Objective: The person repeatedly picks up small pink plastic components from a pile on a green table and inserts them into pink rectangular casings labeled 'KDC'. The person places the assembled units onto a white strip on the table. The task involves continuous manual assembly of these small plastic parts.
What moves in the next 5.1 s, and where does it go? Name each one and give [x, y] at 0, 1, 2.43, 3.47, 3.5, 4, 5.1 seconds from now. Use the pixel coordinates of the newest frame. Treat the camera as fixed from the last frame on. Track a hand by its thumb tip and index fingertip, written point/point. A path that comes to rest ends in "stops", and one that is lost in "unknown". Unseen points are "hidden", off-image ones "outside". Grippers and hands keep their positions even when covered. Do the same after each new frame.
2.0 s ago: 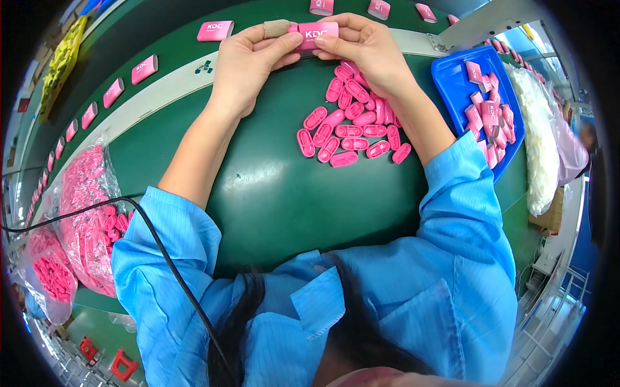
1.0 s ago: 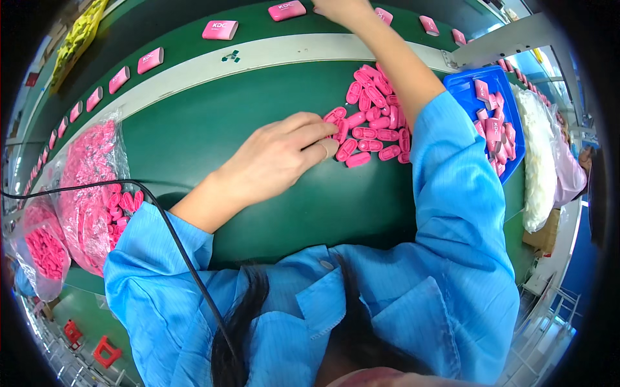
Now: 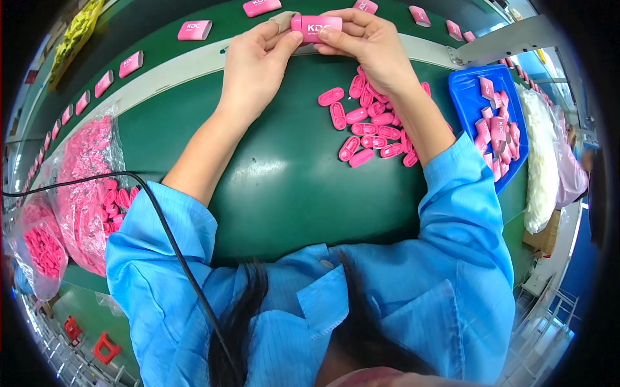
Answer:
pink KDC casing: [322, 29] [232, 14] stops
pink KDC casing: [365, 6] [340, 8] [329, 43] outside stops
pink KDC casing: hidden [407, 12] [407, 12] [350, 4] [351, 5] [352, 29] [340, 43]
pink oval plastic insert: [330, 96] [338, 97] [305, 38] hidden hidden hidden hidden
pink oval plastic insert: [338, 115] [338, 115] [338, 115] [338, 143] [338, 132] [317, 31] hidden
left hand: [299, 34]/[296, 19] [334, 100]/[333, 84] [311, 45]/[307, 32] [334, 154]/[330, 129] [333, 148]/[329, 125] [318, 37]/[318, 28] [330, 53]/[322, 30]
right hand: [325, 30]/[320, 20] outside [335, 49]/[328, 32] outside outside/[354, 4] [349, 34]/[343, 23] [337, 47]/[336, 29]

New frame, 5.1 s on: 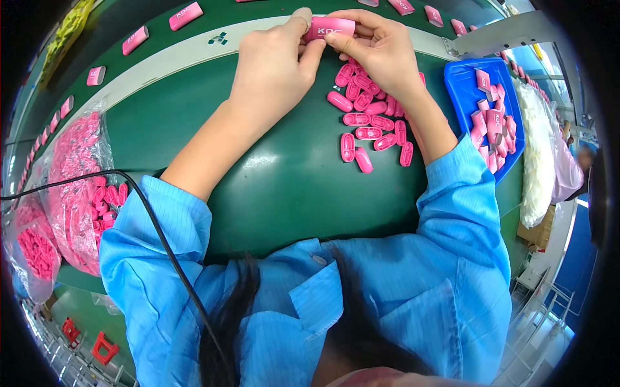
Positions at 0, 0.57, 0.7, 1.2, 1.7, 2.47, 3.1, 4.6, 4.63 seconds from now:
pink KDC casing: [331, 29] [131, 36] stops
pink KDC casing: hidden outside outside [326, 20] [322, 27] [169, 15] stops
pink KDC casing: [401, 5] [401, 5] [401, 5] [401, 5] outside outside [322, 25] outside outside
pink KDC casing: hidden hidden hidden hidden hidden hidden [385, 1] outside outside
pink oval plastic insert: [340, 101] [347, 106] [344, 98] [298, 19] hidden hidden hidden hidden hidden
pink oval plastic insert: [344, 74] [344, 74] [344, 74] [344, 74] [344, 74] [351, 79] [302, 24] outside outside
left hand: [322, 41]/[313, 17] [338, 111]/[339, 96] [337, 105]/[338, 88] [300, 23]/[300, 18] [303, 31]/[297, 20] [324, 73]/[348, 69] [306, 32]/[305, 17] [349, 56]/[359, 45] [346, 57]/[354, 46]
right hand: [328, 35]/[328, 17] outside outside [328, 26]/[323, 14] [331, 32]/[324, 16] outside [324, 24]/[324, 17] outside outside

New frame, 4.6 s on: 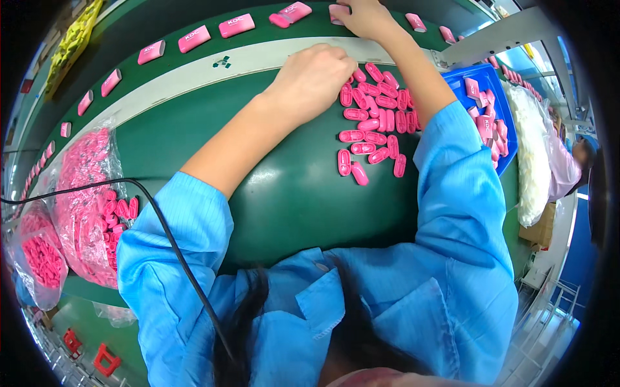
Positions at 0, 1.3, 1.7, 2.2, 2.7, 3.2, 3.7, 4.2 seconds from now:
pink KDC casing: [294, 12] [294, 12] [294, 12] [239, 25] [316, 15] [477, 91] [472, 89] [472, 89]
pink KDC casing: [338, 14] [314, 44] [295, 12] [292, 12] [286, 11] stops
pink oval plastic insert: [279, 20] [279, 20] [253, 26] [220, 36] [290, 88] [326, 54] [312, 30] [320, 31]
pink oval plastic insert: [350, 80] [297, 41] hidden hidden hidden hidden hidden hidden
left hand: [342, 76]/[350, 66] [306, 68]/[293, 42] [242, 18]/outside [217, 34]/[218, 18] [287, 91]/[298, 77] [330, 64]/[329, 47] [318, 36]/[316, 26] [325, 37]/[325, 32]
right hand: [332, 4]/[338, 3] [318, 47]/[321, 28] [301, 11]/[307, 3] [237, 21]/[249, 10] [319, 23]/[313, 7] [472, 102]/[479, 80] [324, 117]/[322, 91] [353, 18]/[350, 8]

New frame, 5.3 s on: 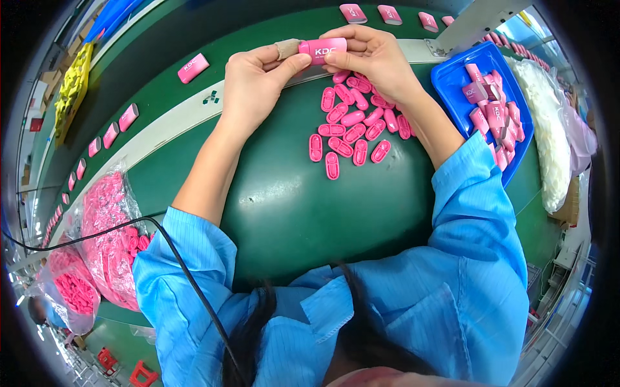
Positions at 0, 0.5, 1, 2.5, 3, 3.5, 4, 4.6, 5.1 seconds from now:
pink KDC casing: [326, 50] [321, 52] [290, 30] [248, 46] stops
pink KDC casing: [353, 14] [353, 14] hidden [321, 55] [318, 55] [321, 57] [316, 58] [253, 43] [253, 43]
pink KDC casing: [389, 15] [389, 15] [389, 15] [389, 15] [389, 15] [389, 15] [389, 15] [293, 24] [335, 44]
pink oval plastic insert: [341, 75] [341, 75] [341, 75] [298, 52] [298, 51] [302, 52] hidden hidden hidden
pink oval plastic insert: hidden hidden hidden hidden hidden hidden hidden [342, 73] [296, 49]
left hand: [305, 57]/[300, 45] [304, 65]/[296, 47] [286, 52]/[279, 34] [296, 56]/[293, 39] [299, 58]/[297, 42] [301, 58]/[298, 43] [299, 65]/[293, 45] [305, 67]/[308, 58] [303, 51]/[307, 55]
right hand: [328, 53]/[322, 41] [323, 54]/[320, 36] [296, 10]/[299, 5] [329, 54]/[323, 45] [329, 54]/[325, 46] [332, 56]/[327, 47] [323, 59]/[322, 43] [295, 15]/[307, 13] [340, 44]/[334, 35]

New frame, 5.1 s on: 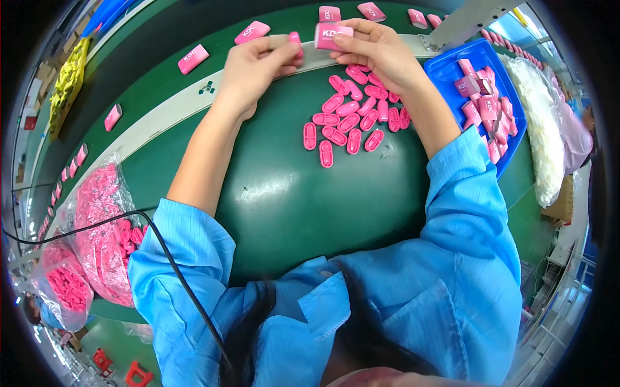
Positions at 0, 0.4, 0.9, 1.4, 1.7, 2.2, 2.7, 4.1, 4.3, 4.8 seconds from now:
pink KDC casing: [333, 37] [316, 49] [291, 40] [191, 71] stops
pink KDC casing: [329, 14] [329, 14] [329, 14] [299, 23] [323, 22] [305, 48] [291, 46] [233, 39] stops
pink KDC casing: [371, 12] [371, 12] [371, 12] [371, 12] [371, 12] [371, 12] [371, 12] [293, 51] [293, 52] [278, 47]
pink oval plastic insert: [310, 135] [310, 135] [310, 135] [295, 78] [286, 49] [283, 46] hidden hidden hidden hidden
pink oval plastic insert: [326, 154] [326, 154] [326, 154] [326, 154] [326, 154] [326, 154] [326, 154] [274, 48] [276, 49] hidden
left hand: [301, 43]/[305, 47] [298, 51]/[297, 44] [274, 55]/[278, 35] [311, 143]/[326, 129] [294, 59]/[292, 45] [282, 50]/[283, 38] [288, 66]/[276, 36] [277, 56]/[277, 46] [281, 58]/[277, 47] [281, 71]/[260, 40]
right hand: [337, 37]/[331, 30] [324, 49]/[318, 38] [297, 40]/[295, 33] [301, 13]/[313, 11] [332, 21]/[327, 18] [313, 48]/[308, 38] [301, 44]/[302, 29] [304, 49]/[300, 40] [306, 48]/[302, 38] [292, 44]/[297, 32]

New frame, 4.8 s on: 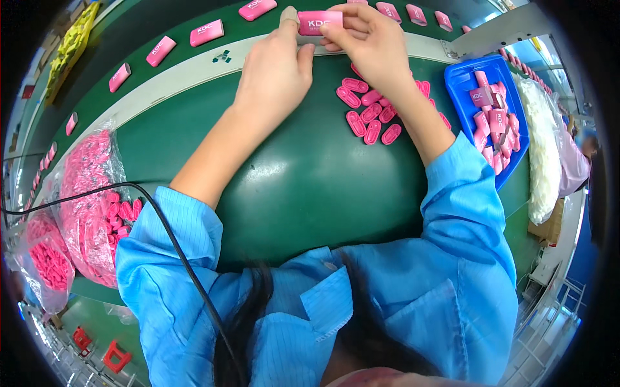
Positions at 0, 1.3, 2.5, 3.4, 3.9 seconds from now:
pink KDC casing: [320, 22] [221, 21] stops
pink KDC casing: hidden [334, 33] [263, 16] stops
pink KDC casing: [388, 12] [388, 12] [332, 8] [336, 36] [333, 37]
pink oval plastic insert: [349, 97] [301, 32] hidden hidden hidden
pink oval plastic insert: [355, 85] [355, 85] [361, 85] [310, 32] hidden
left hand: [306, 50]/[289, 16] [302, 32]/[307, 28] [348, 90]/[351, 82] [315, 39]/[310, 21] [316, 45]/[303, 24]
right hand: [324, 26]/[329, 15] [337, 37]/[331, 28] [327, 5]/outside [336, 35]/[330, 24] [338, 38]/[334, 22]

